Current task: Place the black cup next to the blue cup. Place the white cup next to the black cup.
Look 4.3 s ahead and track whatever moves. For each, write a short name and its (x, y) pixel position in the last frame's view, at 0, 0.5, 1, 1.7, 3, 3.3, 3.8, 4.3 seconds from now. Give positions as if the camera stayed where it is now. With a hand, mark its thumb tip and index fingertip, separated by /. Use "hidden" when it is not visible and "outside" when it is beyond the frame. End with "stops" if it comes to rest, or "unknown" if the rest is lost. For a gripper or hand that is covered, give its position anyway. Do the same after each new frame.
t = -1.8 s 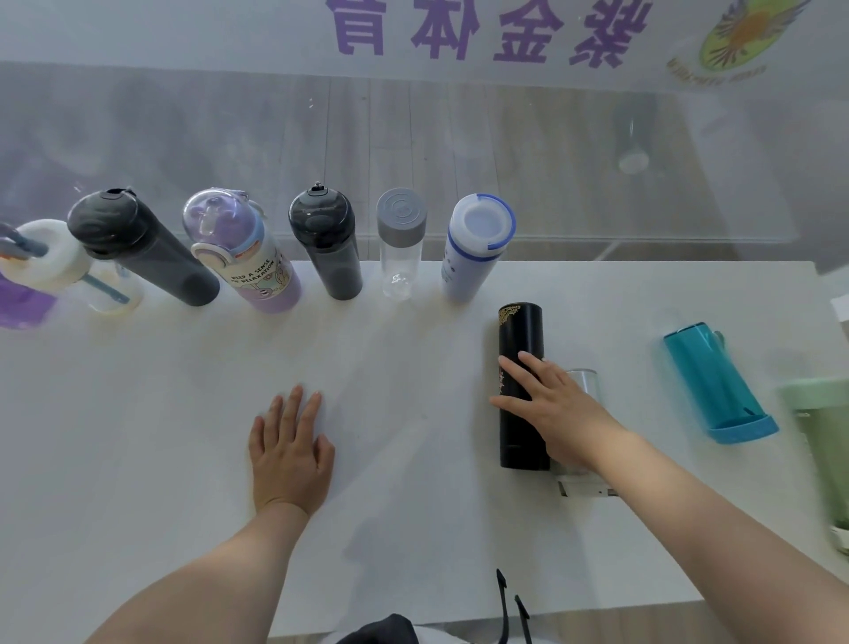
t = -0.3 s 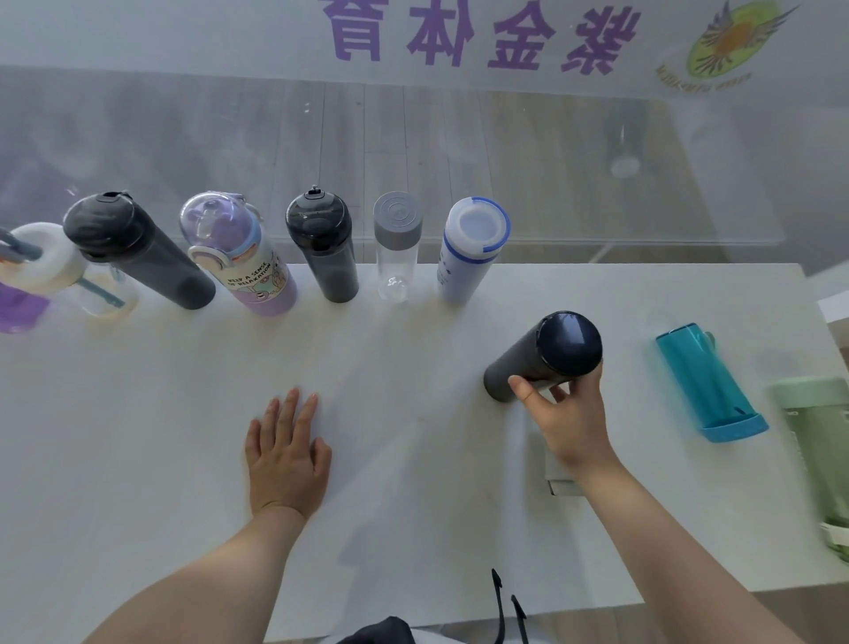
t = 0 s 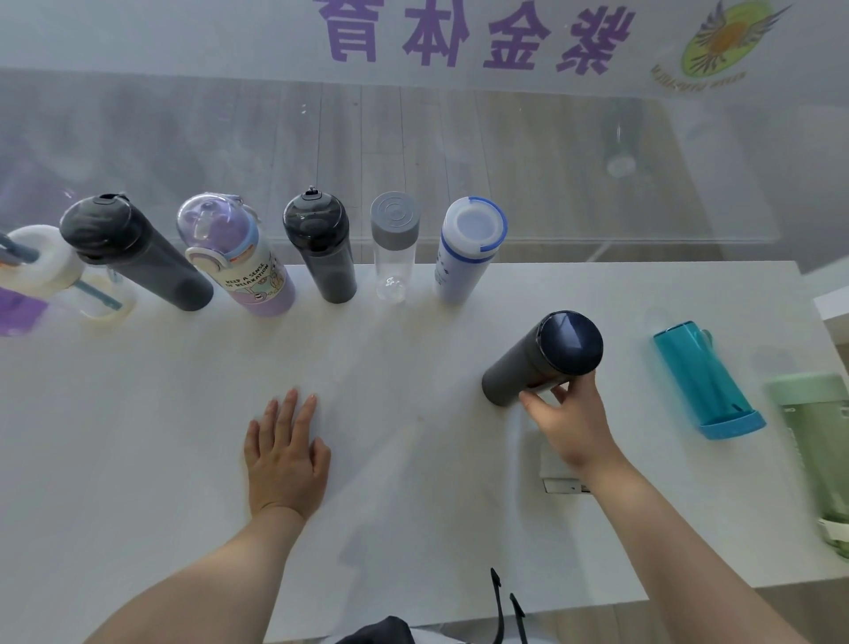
black thermos cup with gold trim: (541, 359) (529, 371) (544, 329) (550, 236) (536, 241) stops
clear cup with white lid and sleeve: (562, 441) (562, 441) (562, 441) (562, 441) (562, 441) (562, 441) (609, 457) (636, 463)
left hand: (315, 443)/(309, 402) (315, 443)/(309, 402) (314, 443)/(309, 402) (315, 443)/(309, 402) (314, 444)/(309, 404) (319, 441)/(308, 399) (389, 466)/(366, 419) (493, 457)/(460, 415)
right hand: (518, 393)/(543, 346) (499, 405)/(539, 367) (511, 357)/(549, 331) (520, 262)/(555, 240) (541, 355)/(563, 311) (532, 449)/(542, 402) (579, 471)/(595, 416) (648, 459)/(618, 408)

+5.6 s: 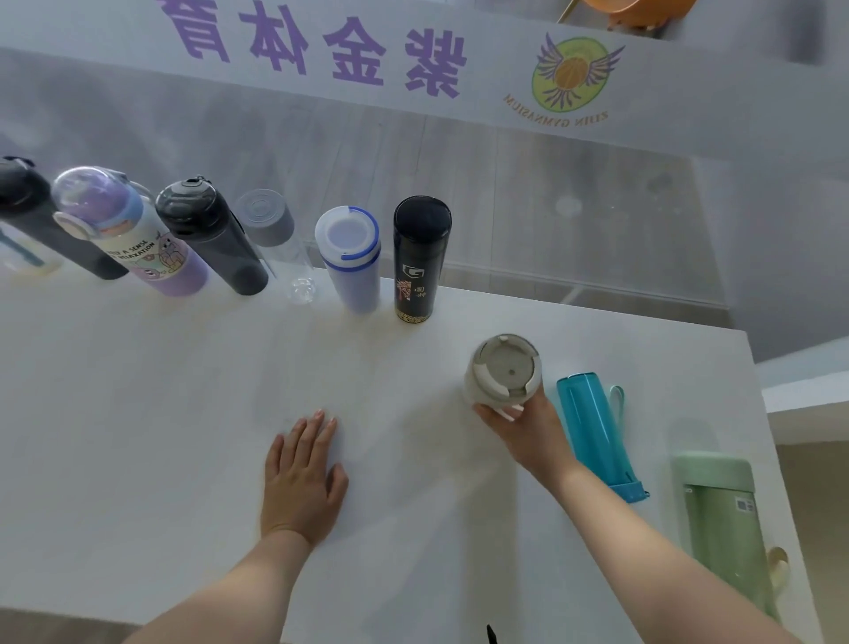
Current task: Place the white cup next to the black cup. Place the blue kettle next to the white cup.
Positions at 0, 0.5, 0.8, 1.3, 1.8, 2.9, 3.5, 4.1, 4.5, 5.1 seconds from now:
clear cup with white lid and sleeve: (501, 376) (489, 288) (487, 281) stops
teal blue water bottle: (598, 434) (598, 434) (598, 434) (598, 434) (596, 436) (614, 435) (559, 386) (558, 354) (560, 291) (560, 290)
right hand: (473, 407)/(500, 365) (464, 318)/(496, 286) (461, 313)/(494, 285) (532, 403)/(546, 369) (604, 476)/(636, 451) (590, 440)/(677, 412) (523, 431)/(574, 392) (521, 379)/(563, 357) (525, 321)/(561, 309) (550, 377)/(595, 348)

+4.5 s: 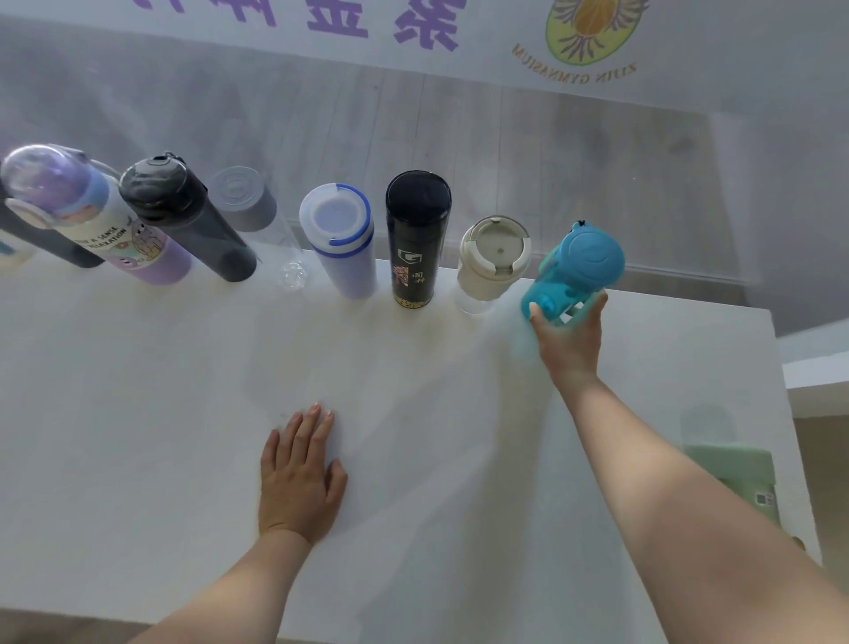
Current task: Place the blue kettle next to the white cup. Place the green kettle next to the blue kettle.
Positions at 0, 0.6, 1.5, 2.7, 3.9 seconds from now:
large green water bottle: (743, 487) (743, 487) outside outside outside
left hand: (332, 463)/(327, 419) (334, 464)/(328, 422) (694, 542)/(738, 500) (807, 509)/(760, 431) (526, 479)/(499, 402)
right hand: (533, 306)/(572, 292) (560, 366)/(609, 335) (753, 625)/(834, 577) (848, 563)/outside (673, 294)/(718, 263)

